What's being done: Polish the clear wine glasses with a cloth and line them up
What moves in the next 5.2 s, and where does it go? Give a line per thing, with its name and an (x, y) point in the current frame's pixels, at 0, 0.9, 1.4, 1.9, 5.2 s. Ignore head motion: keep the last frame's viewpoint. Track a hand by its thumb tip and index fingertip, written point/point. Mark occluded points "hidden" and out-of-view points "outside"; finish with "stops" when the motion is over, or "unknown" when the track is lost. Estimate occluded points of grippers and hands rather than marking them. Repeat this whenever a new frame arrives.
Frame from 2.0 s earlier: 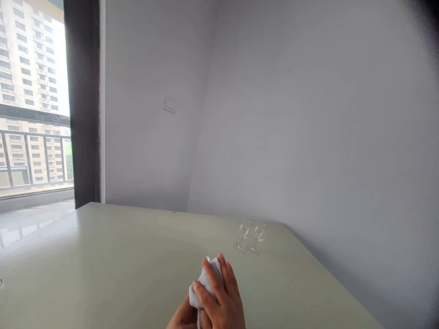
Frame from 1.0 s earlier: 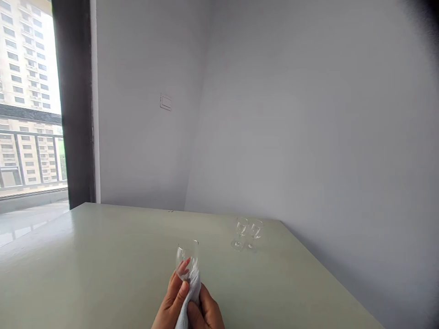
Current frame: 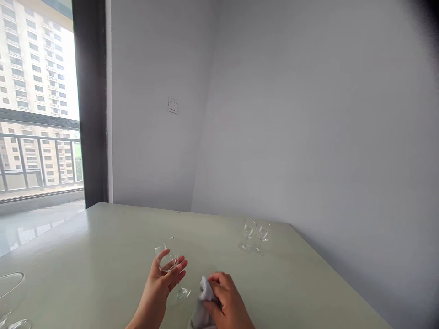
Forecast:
clear wine glass: (170, 265) (179, 263) (174, 263) (166, 259) (279, 239)
left hand: (182, 262)/(170, 252) (187, 273)/(186, 263) (182, 271)/(181, 259) (179, 262)/(174, 255) (202, 320)/(202, 310)
right hand: (208, 302)/(201, 287) (201, 309)/(195, 307) (207, 303)/(209, 287) (196, 313)/(195, 297) (277, 249)/(279, 249)

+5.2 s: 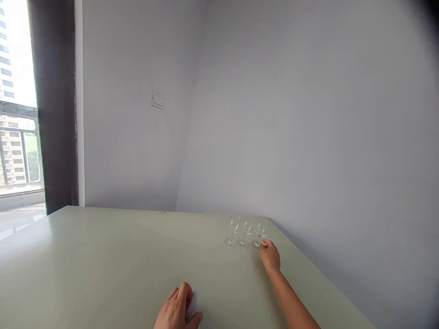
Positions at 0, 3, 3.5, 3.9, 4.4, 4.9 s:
light grey cloth: (191, 304) (197, 286) (202, 292) (205, 299) (204, 293) (206, 290)
clear wine glass: hidden (181, 281) (192, 292) (194, 301) (197, 287) (201, 283)
left hand: (191, 317)/(191, 307) (178, 282)/(181, 265) (180, 293)/(196, 276) (191, 317)/(189, 298) (187, 291)/(191, 286) (185, 285)/(195, 277)
right hand: (259, 241)/(261, 241) (211, 287)/(199, 281) (196, 304)/(187, 305) (198, 322)/(196, 307) (207, 292)/(200, 294) (212, 280)/(205, 294)

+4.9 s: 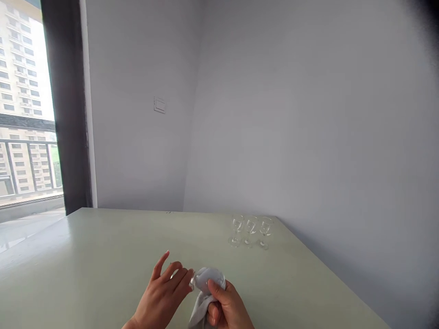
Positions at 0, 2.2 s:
clear wine glass: (201, 281) (198, 307)
left hand: (185, 282)/(196, 275) (196, 320)/outside
right hand: (211, 278)/(205, 292) outside/(212, 308)

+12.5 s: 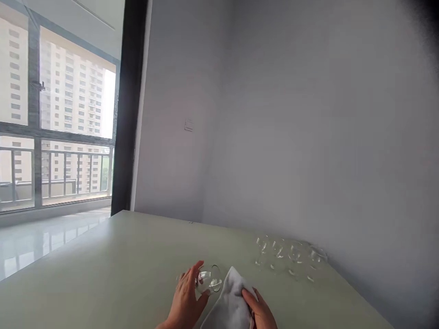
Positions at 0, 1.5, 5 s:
clear wine glass: (206, 280) (218, 316) hidden
left hand: (202, 292)/(203, 265) outside/(211, 310) unknown

